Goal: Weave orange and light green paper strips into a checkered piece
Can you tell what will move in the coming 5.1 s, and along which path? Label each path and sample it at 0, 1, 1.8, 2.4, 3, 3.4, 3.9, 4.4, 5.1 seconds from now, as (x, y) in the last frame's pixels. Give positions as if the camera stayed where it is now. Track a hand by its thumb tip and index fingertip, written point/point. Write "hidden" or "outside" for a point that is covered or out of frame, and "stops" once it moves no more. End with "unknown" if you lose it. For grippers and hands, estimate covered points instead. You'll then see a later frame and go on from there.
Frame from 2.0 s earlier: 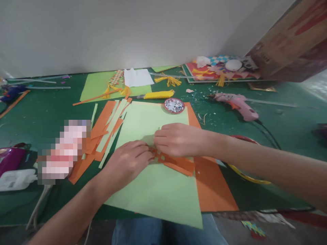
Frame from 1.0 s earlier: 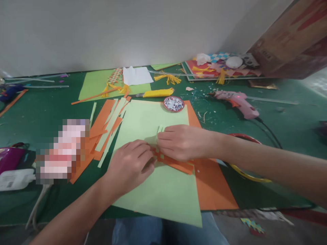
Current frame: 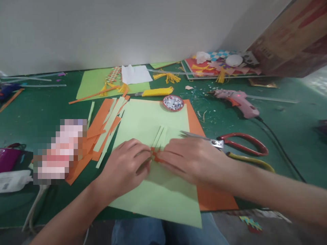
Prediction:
orange and light green woven paper piece: (156, 152) (157, 153) (160, 153) (160, 155) (160, 156) (160, 155) (160, 156) (160, 152) (165, 152)
left hand: (148, 158)/(153, 158) (147, 156)/(153, 155) (148, 155)/(151, 156) (149, 155)/(151, 157) (147, 153)/(153, 152) (149, 154)/(151, 155) (151, 156)/(152, 158) (149, 156)/(156, 153) (157, 156)/(161, 152)
right hand: (164, 157)/(167, 161) (167, 164)/(165, 167) (166, 154)/(166, 157) (159, 142)/(167, 148) (158, 142)/(166, 147) (161, 145)/(170, 150) (160, 147)/(169, 152) (161, 148)/(165, 148) (163, 162)/(168, 156)

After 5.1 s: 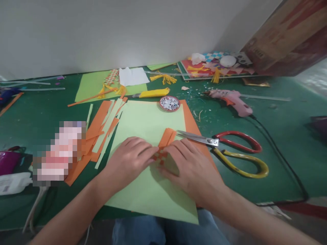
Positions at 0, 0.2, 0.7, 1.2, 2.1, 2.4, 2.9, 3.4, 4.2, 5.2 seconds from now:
orange and light green woven paper piece: (161, 151) (162, 151) (164, 151) (165, 150) (166, 148) (166, 149) (165, 149) (166, 147) (169, 144) (161, 140)
left hand: (154, 156)/(157, 151) (157, 160)/(155, 154) (160, 162)/(158, 157) (159, 158)/(158, 158) (160, 159)/(162, 159) (162, 160)/(163, 156) (164, 160)/(161, 156) (158, 157)/(164, 154) (160, 146)/(164, 135) (155, 140)/(156, 129)
right hand: (160, 161)/(164, 156) (161, 161)/(166, 156) (171, 160)/(171, 161) (172, 158)/(171, 160) (173, 157)/(173, 154) (172, 158)/(173, 153) (168, 158)/(171, 154) (173, 158)/(171, 156) (176, 144)/(173, 146) (171, 132)/(174, 142)

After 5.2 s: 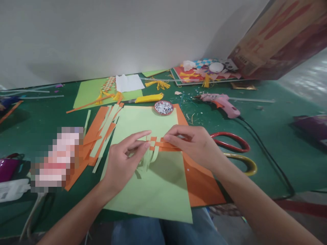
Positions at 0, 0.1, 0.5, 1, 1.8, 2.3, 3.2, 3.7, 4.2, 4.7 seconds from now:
orange and light green woven paper piece: (155, 144) (155, 144) (151, 138) (152, 141) (154, 143) (155, 144) (157, 145) (157, 145) stops
left hand: (149, 144)/(150, 133) (150, 144)/(150, 135) (142, 137)/(143, 129) (144, 141)/(143, 133) (145, 142)/(149, 141) (145, 144)/(147, 144) (148, 145)/(153, 141) (152, 148)/(153, 142) (148, 146)/(150, 144) (148, 146)/(151, 143)
right hand: (163, 136)/(167, 145) (163, 136)/(167, 145) (167, 145)/(170, 155) (149, 151)/(157, 164) (151, 149)/(166, 161) (153, 147)/(170, 163) (153, 152)/(154, 155) (154, 154)/(155, 157) (161, 142)/(164, 158) (159, 145)/(171, 160)

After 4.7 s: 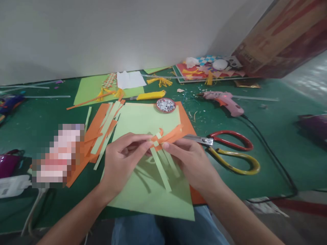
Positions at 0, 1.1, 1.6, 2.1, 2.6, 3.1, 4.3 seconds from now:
orange and light green woven paper piece: (158, 140) (157, 140) (159, 142) (161, 143) (161, 147) (160, 148) (158, 145)
left hand: (151, 143)/(154, 140) (147, 143)/(149, 134) (151, 144)/(153, 137) (152, 146)/(151, 148) (156, 153)/(154, 149) (156, 155)/(153, 150) (157, 151)/(154, 136)
right hand: (162, 142)/(174, 157) (155, 150)/(162, 155) (156, 151)/(164, 157) (157, 151)/(160, 155) (158, 155)/(155, 153) (158, 155)/(154, 152) (160, 152)/(170, 159)

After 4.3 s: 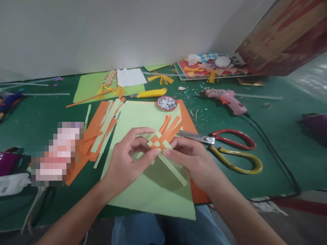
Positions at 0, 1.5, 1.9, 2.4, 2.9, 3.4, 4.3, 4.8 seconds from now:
left hand: (158, 149)/(155, 134) (154, 143)/(155, 134) (153, 143)/(154, 134) (153, 145)/(157, 135) (152, 144)/(156, 136) (154, 146)/(159, 139) (155, 148)/(159, 140) (159, 153)/(166, 141)
right hand: (161, 151)/(171, 157) (162, 143)/(167, 157) (161, 145)/(168, 158) (162, 145)/(169, 158) (163, 147)/(167, 158) (166, 143)/(173, 154) (164, 145)/(172, 157) (170, 139)/(175, 148)

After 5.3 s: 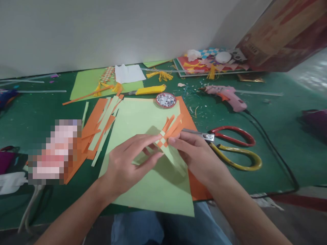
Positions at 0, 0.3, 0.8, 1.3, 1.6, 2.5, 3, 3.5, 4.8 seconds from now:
orange and light green woven paper piece: (163, 140) (159, 141) (160, 141) (159, 141) (159, 141) (160, 145) stops
left hand: (159, 151)/(165, 139) (155, 145)/(157, 130) (156, 146)/(159, 133) (155, 146)/(158, 134) (154, 146)/(158, 134) (156, 147)/(159, 138) (155, 148)/(159, 139) (160, 148)/(160, 138) (157, 145)/(154, 154)
right hand: (168, 138)/(173, 147) (163, 141)/(173, 153) (165, 139)/(175, 154) (163, 142)/(167, 155) (163, 144)/(166, 155) (162, 144)/(188, 158) (164, 141)/(181, 158) (164, 141)/(176, 157) (163, 145)/(171, 157)

